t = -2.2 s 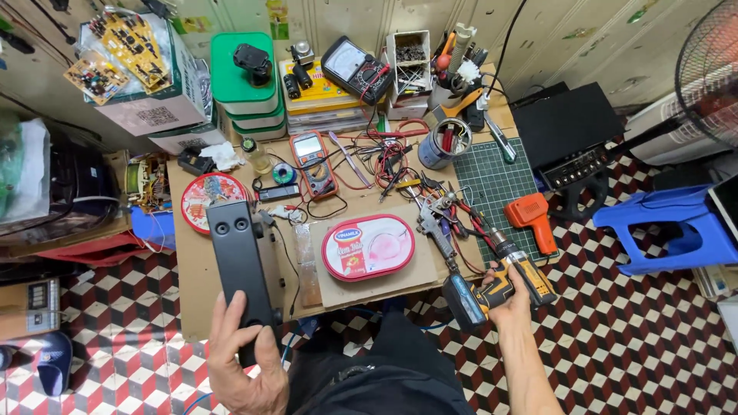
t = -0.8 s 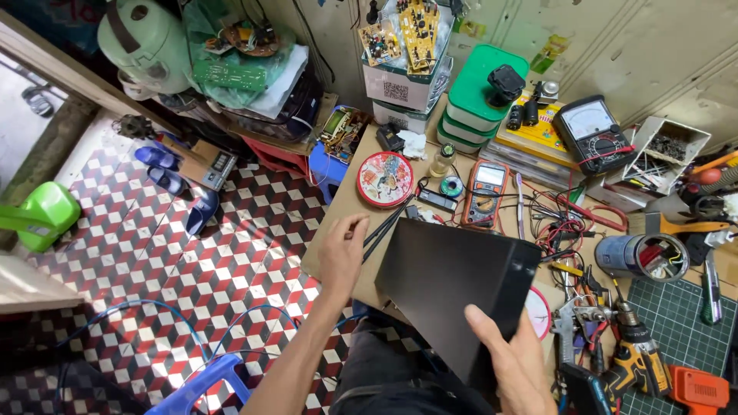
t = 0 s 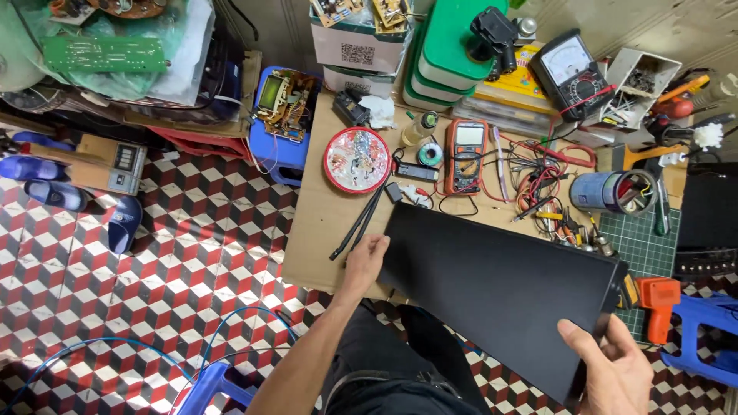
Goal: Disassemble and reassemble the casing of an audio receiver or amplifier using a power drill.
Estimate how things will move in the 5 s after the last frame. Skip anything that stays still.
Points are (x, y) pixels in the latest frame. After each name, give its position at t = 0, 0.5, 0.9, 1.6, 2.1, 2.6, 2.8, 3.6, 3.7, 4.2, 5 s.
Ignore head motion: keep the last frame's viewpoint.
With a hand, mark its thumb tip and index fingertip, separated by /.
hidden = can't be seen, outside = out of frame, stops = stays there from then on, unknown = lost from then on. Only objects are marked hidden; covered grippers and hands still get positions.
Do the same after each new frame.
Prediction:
black audio receiver: (498, 294) (508, 331) (512, 311) (516, 285) (509, 286) (508, 287) (502, 288) (521, 286) (526, 287) (533, 290) (538, 293)
left hand: (378, 234)/(376, 231) (389, 250)/(380, 258) (415, 265)/(399, 271) (424, 242)/(408, 248) (418, 213)/(406, 223) (415, 262)/(404, 274) (409, 287)/(400, 295) (592, 257)/(562, 255) (600, 259)/(569, 261) (600, 253)/(573, 254) (608, 258)/(574, 260)
right hand: (565, 327)/(575, 312) (620, 389)/(614, 357) (623, 320)/(597, 316) (622, 273)/(617, 290) (614, 261)/(608, 278) (600, 324)/(591, 330) (597, 352)/(579, 352) (577, 341)/(562, 348) (578, 343)/(563, 349) (587, 344)/(573, 347) (645, 367)/(624, 372)

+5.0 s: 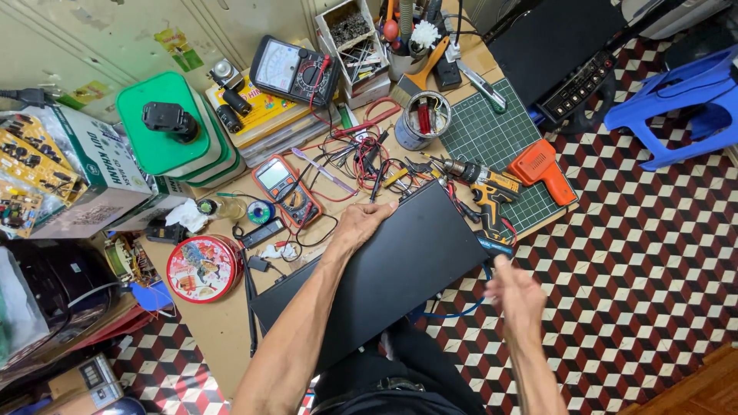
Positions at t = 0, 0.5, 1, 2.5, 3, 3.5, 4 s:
black audio receiver: (375, 274) (377, 274) (383, 268) (379, 271) (368, 282) (400, 331) (390, 311)
left hand: (395, 205)/(389, 217) (394, 206)/(388, 221) (410, 194)/(390, 212) (388, 200)/(370, 210) (267, 349)/(282, 344) outside/(286, 401) (270, 385)/(273, 369)
right hand: (493, 260)/(489, 272) (462, 231)/(460, 235) (458, 218)/(454, 223) (448, 221)/(447, 224) (433, 208)/(425, 214) (473, 237)/(478, 251) (463, 234)/(465, 240)

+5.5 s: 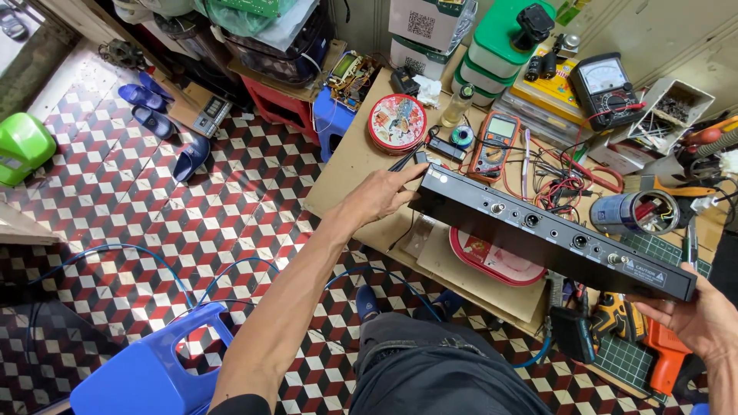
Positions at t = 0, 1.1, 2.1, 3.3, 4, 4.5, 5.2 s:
left hand: (415, 198)/(426, 162) (419, 204)/(432, 164) (421, 198)/(432, 162) (443, 179)/(428, 168) (446, 180)/(434, 169) (452, 175)/(438, 167) (452, 171)/(438, 160)
right hand: (687, 267)/(656, 274) (445, 213)/(461, 178) (449, 212)/(459, 177) (472, 193)/(478, 194) outside/(735, 338) outside (700, 323)/(710, 306)

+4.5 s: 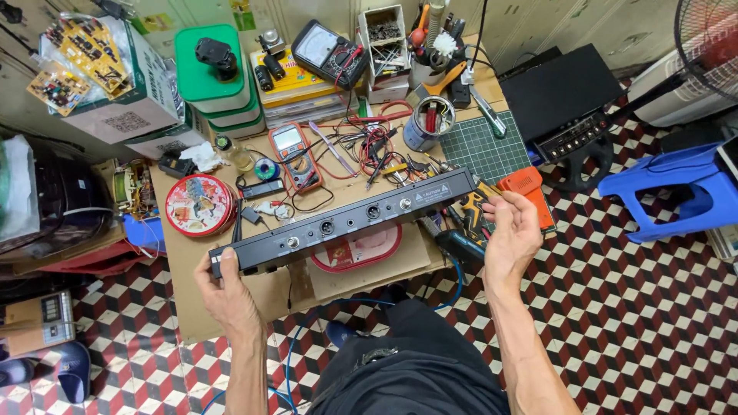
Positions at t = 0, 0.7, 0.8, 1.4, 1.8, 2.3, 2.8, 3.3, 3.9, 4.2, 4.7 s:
black audio receiver: (346, 225) (344, 222) (345, 222) (348, 217) (346, 215) (345, 217) (359, 210) (359, 204) (349, 200) (337, 191) (341, 177)
left hand: (226, 253)/(217, 251) (224, 250)/(213, 246) (224, 250)/(213, 243) (226, 247)/(218, 235) (224, 243)/(218, 232) (410, 209)/(400, 181) (474, 180)/(466, 145) (475, 182)/(460, 148) (468, 164)/(452, 137) (458, 141)/(443, 123) (446, 118)/(433, 107)
right hand: (502, 202)/(504, 193) (473, 192)/(471, 174) (475, 192)/(472, 170) (471, 194)/(464, 158) (467, 193)/(462, 158) (468, 189)/(465, 154) (468, 189)/(466, 154) (464, 190)/(463, 155) (462, 189)/(451, 158) (449, 200)/(440, 175) (443, 192)/(432, 182)

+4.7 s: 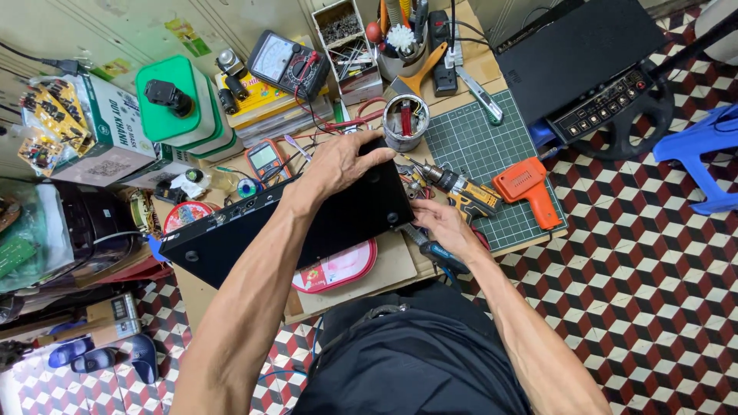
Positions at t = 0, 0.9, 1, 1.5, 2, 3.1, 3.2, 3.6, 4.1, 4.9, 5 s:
black audio receiver: (294, 219) (294, 224) (297, 223) (310, 209) (305, 215) (316, 261) (318, 262) (325, 273) (318, 324) (310, 267) (312, 268)
left hand: (391, 155)/(384, 136) (395, 178)/(385, 136) (396, 177)/(384, 136) (398, 177)/(384, 135) (400, 178)/(383, 138) (244, 281)/(215, 264) (131, 332)/(136, 314) (184, 304)/(210, 298) (206, 368)/(218, 334) (203, 270)/(222, 264) (209, 262)/(228, 265)
right hand: (420, 215)/(411, 201) (418, 217)/(415, 207) (419, 214)/(413, 198) (418, 212)/(409, 182) (414, 214)/(410, 182) (397, 249)/(392, 211) (399, 249)/(396, 214) (436, 229)/(427, 212) (402, 265)/(415, 261) (393, 206)/(401, 210) (394, 204)/(399, 210)

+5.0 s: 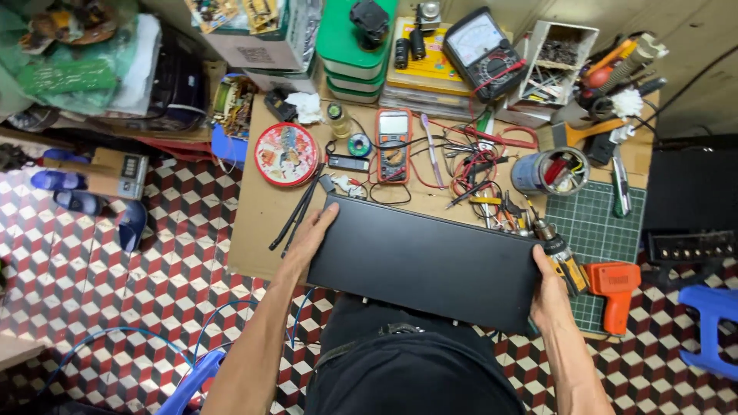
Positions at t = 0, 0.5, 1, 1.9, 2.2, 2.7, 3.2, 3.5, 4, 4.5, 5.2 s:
left hand: (333, 207)/(334, 213) (340, 198)/(343, 211) (339, 197)/(344, 203) (335, 196)/(341, 209) (330, 198)/(335, 212) (325, 197)/(333, 200) (325, 198)/(333, 207) (342, 198)/(346, 201) (348, 193)/(346, 199) (342, 197)/(343, 201) (341, 195)/(347, 203)
right hand: (538, 248)/(524, 249) (536, 246)/(524, 247) (535, 244)/(523, 240) (546, 249)/(536, 246) (545, 249)/(537, 246) (544, 246)/(540, 247) (547, 251)/(539, 244) (544, 258)/(534, 245) (539, 261)/(535, 248) (558, 206)/(556, 204) (601, 143)/(584, 153)

